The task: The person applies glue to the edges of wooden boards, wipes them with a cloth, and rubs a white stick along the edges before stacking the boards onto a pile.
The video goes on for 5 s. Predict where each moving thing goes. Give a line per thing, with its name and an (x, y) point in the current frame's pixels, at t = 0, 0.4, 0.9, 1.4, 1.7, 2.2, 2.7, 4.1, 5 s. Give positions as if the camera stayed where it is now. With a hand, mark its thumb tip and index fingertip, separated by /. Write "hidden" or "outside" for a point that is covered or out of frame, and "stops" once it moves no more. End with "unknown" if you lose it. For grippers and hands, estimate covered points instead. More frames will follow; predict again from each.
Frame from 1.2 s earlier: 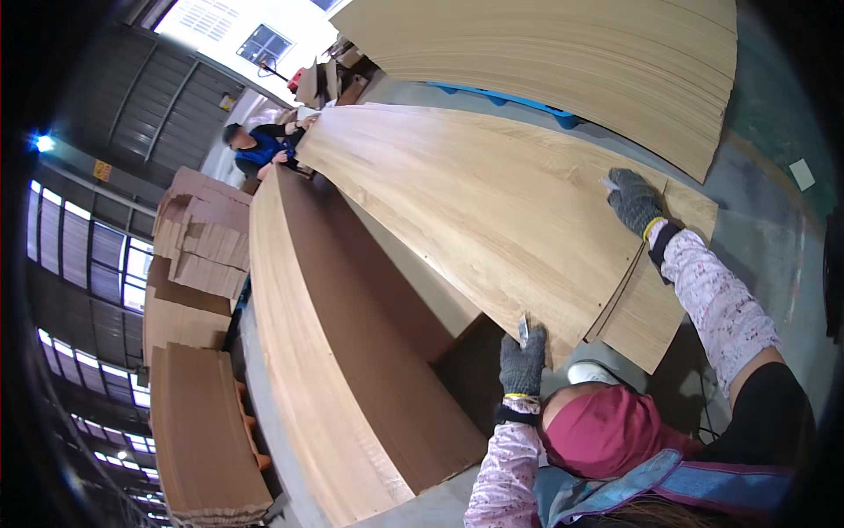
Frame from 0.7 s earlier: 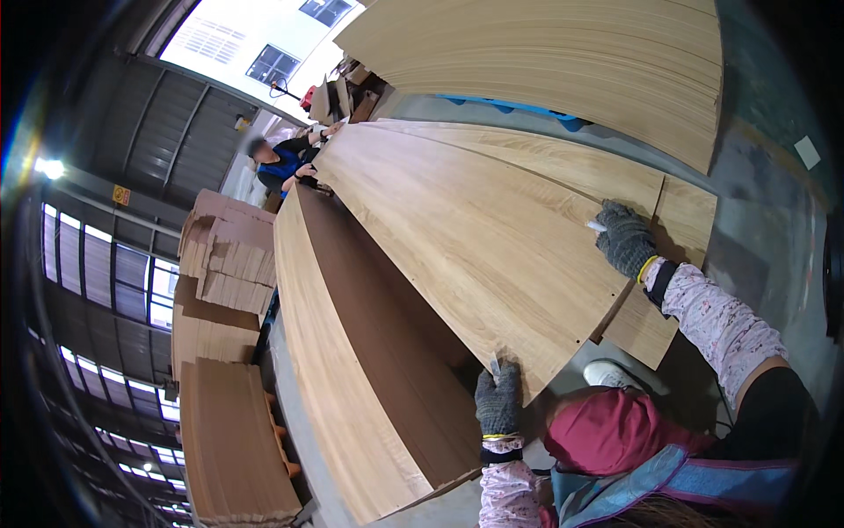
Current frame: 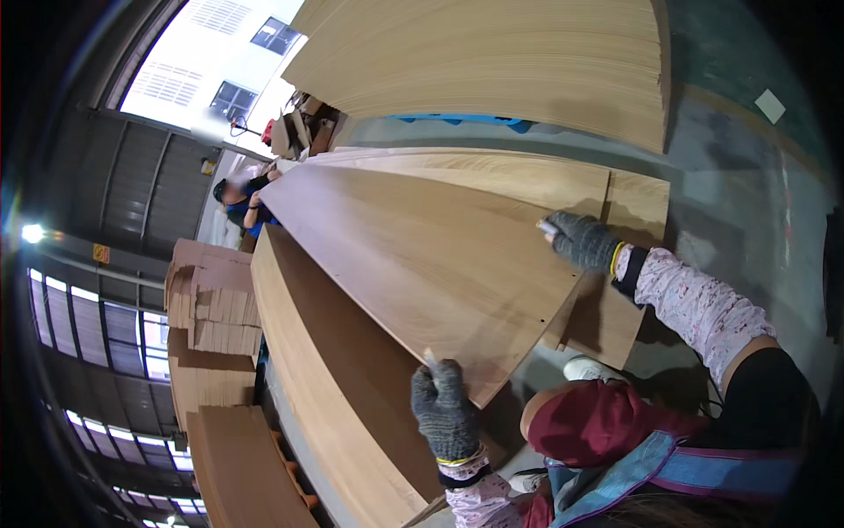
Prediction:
long light wooden board: (422, 257) (419, 221) (437, 141) (449, 223) (455, 227) stops
long light wooden board: (310, 389) (310, 389) (310, 389) (310, 389) (310, 389) (310, 389) (310, 389) (310, 389) (341, 437)
small white stick: (430, 358) (399, 257) (434, 354) (458, 415) (471, 417) (491, 410) (491, 421) hidden hidden
small white stick: (546, 227) (550, 264) (549, 162) (579, 167) (601, 165) (619, 273) (555, 328) hidden hidden
left hand: (444, 360)/(454, 370) (420, 267)/(421, 275) (443, 355)/(446, 347) (463, 413)/(466, 407) (478, 415)/(477, 407) (502, 410)/(500, 405) (499, 422)/(498, 415) outside (377, 521)/(377, 522)
right hand: (550, 238)/(550, 229) (555, 286)/(541, 270) (559, 171)/(553, 154) (573, 179)/(579, 180) (610, 163)/(598, 159) (624, 281)/(616, 266) (562, 336)/(552, 325) (523, 447)/(519, 444) (508, 447)/(503, 441)

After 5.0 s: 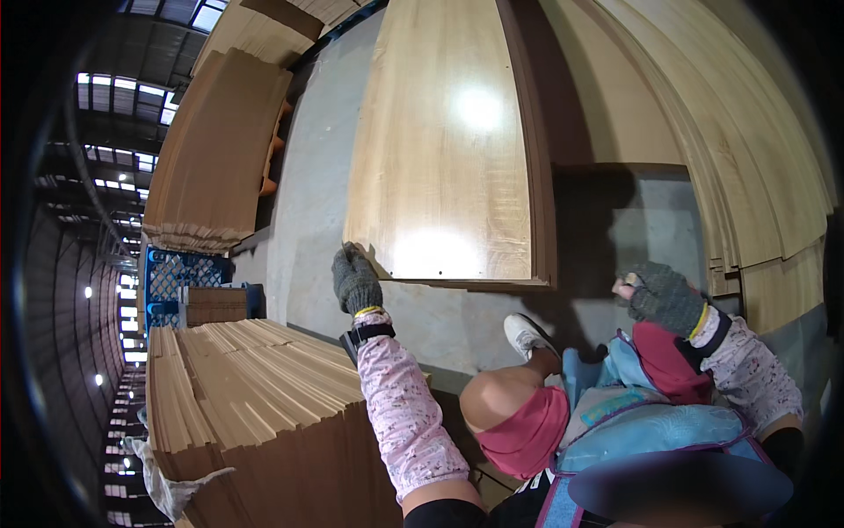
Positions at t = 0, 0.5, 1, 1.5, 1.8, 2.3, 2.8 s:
long light wooden board: (442, 112) (441, 119) (438, 131) (502, 128) (519, 120) (508, 103) (510, 96)
small white stick: hidden (539, 275) (547, 280) (603, 256) (633, 242) (675, 221) hidden
left hand: (352, 253)/(348, 253) (347, 245)/(340, 245) (346, 248)/(345, 248) (404, 274)/(396, 263) (382, 310)/(380, 298) (419, 280)/(414, 270) (428, 270)/(415, 259)
right hand: (623, 301)/(621, 290) (527, 295)/(533, 263) (550, 295)/(538, 265) (672, 246)/(666, 222) (682, 241)/(670, 214) (663, 234)/(665, 227) (647, 225)/(648, 220)

